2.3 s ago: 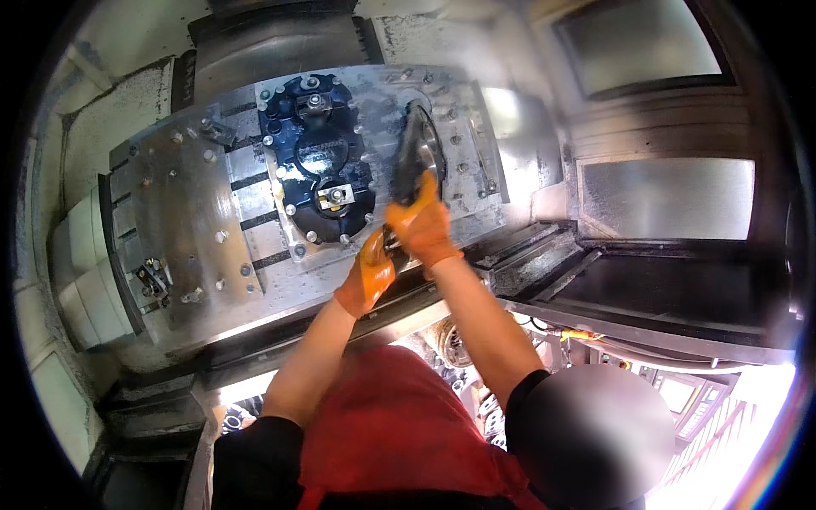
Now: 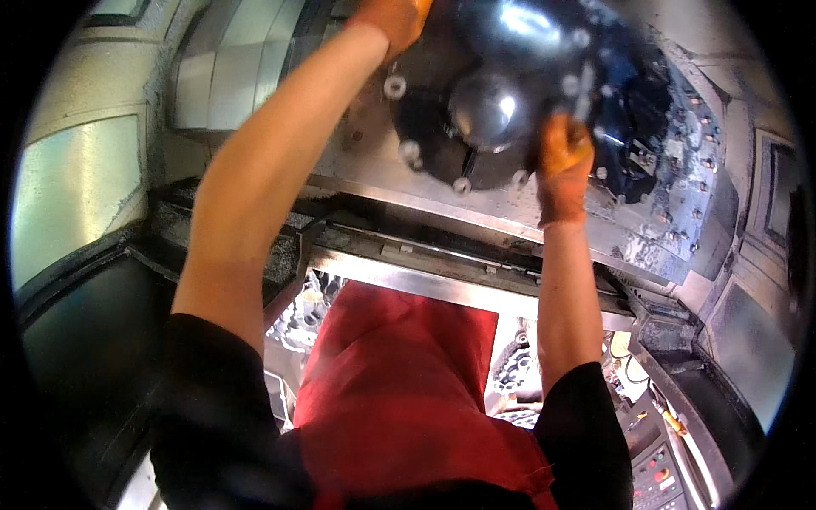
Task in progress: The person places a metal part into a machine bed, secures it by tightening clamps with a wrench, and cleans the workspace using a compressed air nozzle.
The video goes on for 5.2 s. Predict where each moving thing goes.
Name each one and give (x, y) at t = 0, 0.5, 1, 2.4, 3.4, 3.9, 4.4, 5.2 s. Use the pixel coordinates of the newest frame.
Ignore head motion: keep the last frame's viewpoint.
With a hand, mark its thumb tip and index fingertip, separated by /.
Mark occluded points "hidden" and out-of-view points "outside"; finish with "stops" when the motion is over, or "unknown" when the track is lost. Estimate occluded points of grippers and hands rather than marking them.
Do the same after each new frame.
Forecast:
black cast metal cover: (510, 38) (469, 56) (450, 72) (478, 51) (461, 51) (459, 53) stops
left hand: outside (407, 3)/outside outside (425, 17)/(414, 17) (398, 19)/(400, 19) (394, 13)/(397, 10) (398, 13)/(400, 8) (401, 9)/(400, 11)
right hand: (550, 119)/(540, 127) (518, 85)/(519, 95) (502, 78)/(508, 87) (511, 117)/(528, 122) (546, 25)/(570, 19) (541, 25)/(556, 9) (541, 14)/(559, 13) (540, 16)/(563, 11)

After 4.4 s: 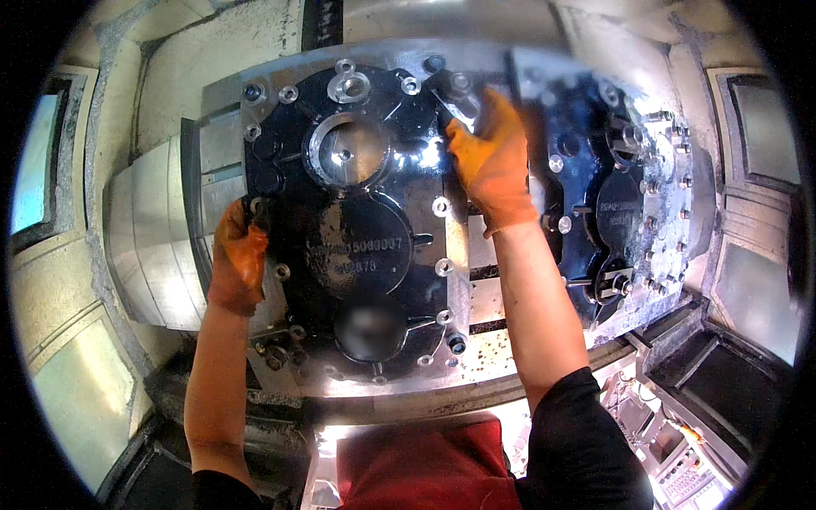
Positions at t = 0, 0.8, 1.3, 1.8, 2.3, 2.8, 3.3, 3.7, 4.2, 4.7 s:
black cast metal cover: (357, 229) (356, 235) (348, 234) (350, 247) (351, 226) (364, 232) (360, 233) (356, 239) (347, 236) (354, 229)
slotted steel strap clamp: (456, 99) (464, 106) (468, 111) (470, 110) (455, 103) (464, 98) (444, 102) stops
left hand: (268, 218)/(271, 194) (268, 212)/(272, 199) (262, 221)/(264, 212) (258, 234)/(239, 215) (338, 149)/(318, 97) (359, 133)/(339, 90) (355, 138)/(341, 99) (340, 141)/(322, 100) (367, 299)/(329, 264) (373, 303)/(337, 268)
right hand: (452, 119)/(477, 95) (452, 127)/(482, 97) (452, 132)/(481, 96) (448, 123)/(485, 95) (444, 116)/(474, 88) (442, 116)/(480, 90) (340, 113)/(357, 84) (341, 110)/(354, 76) (371, 229)/(391, 184) (376, 253)/(394, 208)

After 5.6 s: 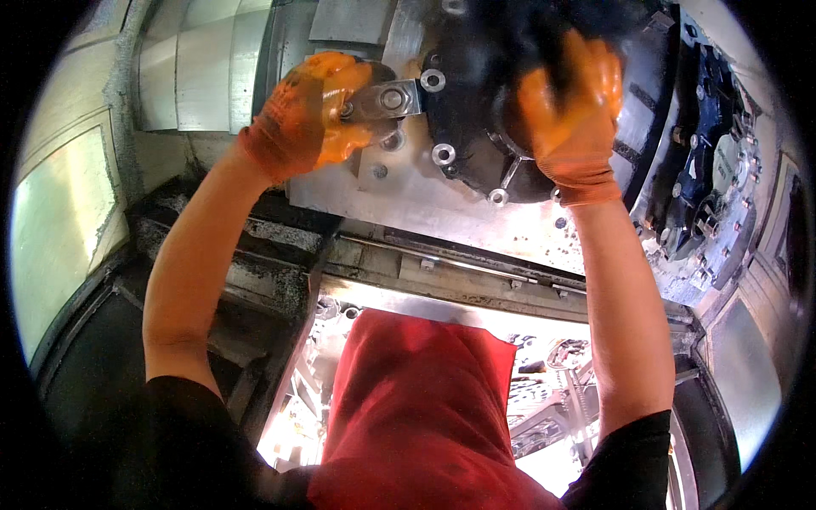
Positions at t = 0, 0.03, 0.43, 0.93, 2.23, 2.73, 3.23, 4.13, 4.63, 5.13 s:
black cast metal cover: (529, 45) (528, 42) (530, 41) (540, 38) (543, 23) (550, 34) (520, 47) stops
slotted steel strap clamp: (383, 101) (385, 98) (394, 102) (400, 91) (388, 101) (397, 103) (393, 97) (412, 79) stops
left hand: (364, 134)/(370, 91) (365, 136)/(369, 88) (367, 131)/(378, 72) (364, 130)/(367, 86) (360, 74)/(403, 47) (357, 121)/(376, 76) (367, 129)/(370, 67) (542, 126)/(531, 66) (532, 115)/(518, 57) outside
right hand: (535, 72)/(567, 31) (537, 75)/(569, 32) (530, 69)/(542, 26) (535, 69)/(547, 32) (537, 202)/(525, 190) (509, 206)/(508, 202) (584, 212)/(585, 176) outside outside (536, 71)/(568, 51)

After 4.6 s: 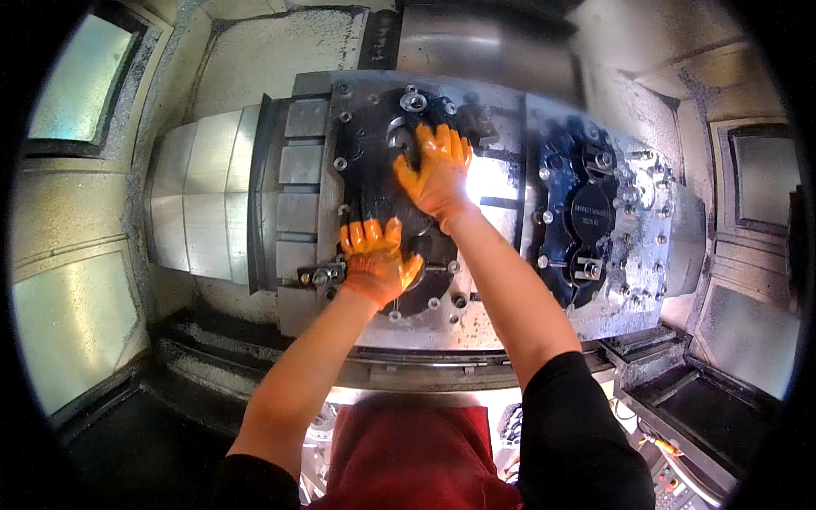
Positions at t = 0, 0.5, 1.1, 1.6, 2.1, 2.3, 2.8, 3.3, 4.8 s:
left hand: (413, 257)/(394, 224) (399, 174)/(390, 146) (395, 187)/(385, 153) (420, 194)/(405, 159) (420, 204)/(407, 169) (422, 201)/(409, 166) (424, 203)/(409, 166) (422, 205)/(407, 165) (422, 198)/(408, 167)
right hand: (402, 160)/(423, 126) (403, 232)/(424, 206) (405, 244)/(427, 215) (461, 137)/(495, 129) (486, 143)/(485, 121) (483, 134)/(476, 108) (491, 136)/(483, 111) (492, 140)/(479, 113) (499, 131)/(495, 99)

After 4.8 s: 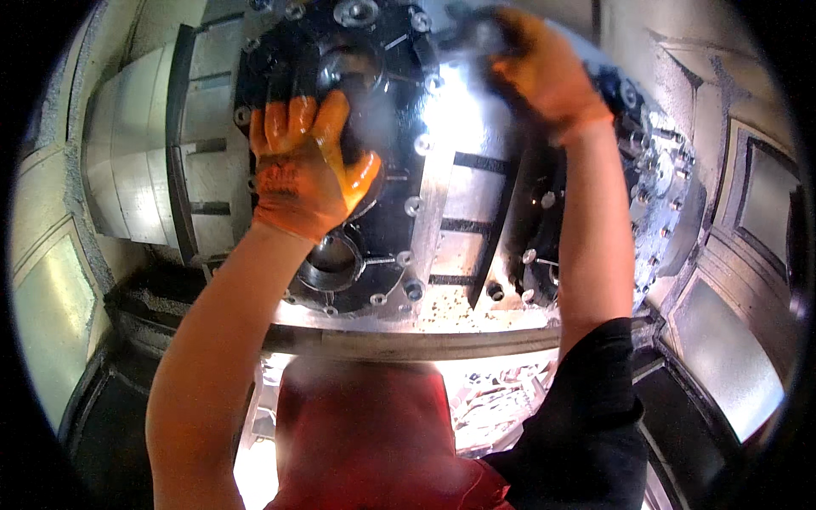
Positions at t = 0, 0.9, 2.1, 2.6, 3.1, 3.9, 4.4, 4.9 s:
slotted steel strap clamp: (472, 36) (484, 46) (448, 38) (467, 44) stops
slotted steel strap clamp: (220, 278) (220, 278) (220, 278) (220, 278) (220, 278) (220, 278) (220, 278) (255, 261)
left hand: (364, 153)/(343, 107) (359, 147)/(338, 104) (337, 149)/(317, 98) (334, 153)/(314, 102) (351, 152)/(331, 108) (365, 163)/(341, 111) (235, 234)/(216, 193) (251, 269)/(241, 246)
right hand: (498, 58)/(497, 12) (472, 60)/outside (486, 40)/(494, 23) (485, 58)/(518, 28) (474, 57)/(501, 30) (430, 168)/(466, 134) (369, 228)/(390, 191) (373, 225)/(393, 192)

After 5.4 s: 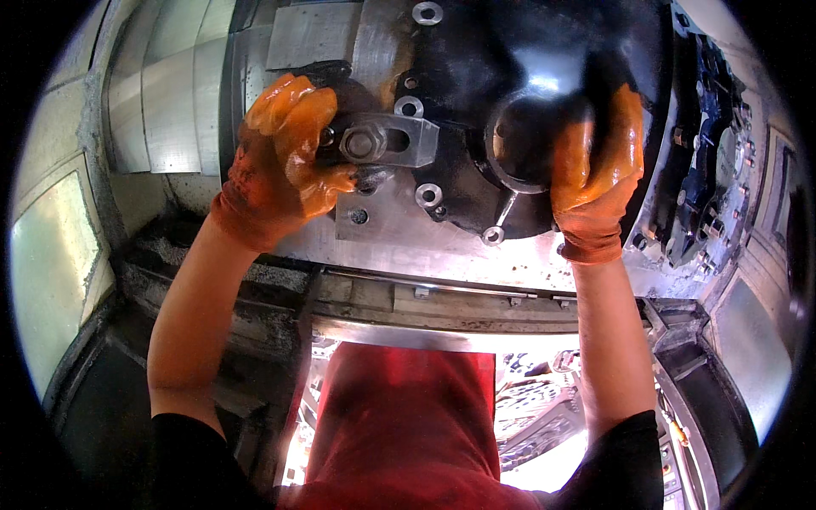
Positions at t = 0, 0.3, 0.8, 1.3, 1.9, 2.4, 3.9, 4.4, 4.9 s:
slotted steel strap clamp: (385, 140) (393, 141) (392, 140) (394, 140) (384, 149) (365, 134) stops
long steel wrench: hidden hidden hidden hidden hidden (754, 279) (745, 223) (753, 260) (657, 282)
left hand: (358, 171)/(335, 106) (376, 172)/(347, 102) (351, 160)/(345, 76) (357, 189)/(358, 123) (328, 149)/(346, 115) (406, 341)/(399, 317) (473, 138)/(444, 100) (470, 146)/(450, 114) (511, 145)/(493, 121)
right hand: (574, 118)/(606, 81) (575, 119)/(612, 83) (578, 114)/(608, 82) (581, 110)/(611, 80) (543, 107)/(587, 73) (544, 340)/(558, 312) (718, 232)/(718, 231) (729, 258)/(725, 252) (628, 315)/(610, 296)

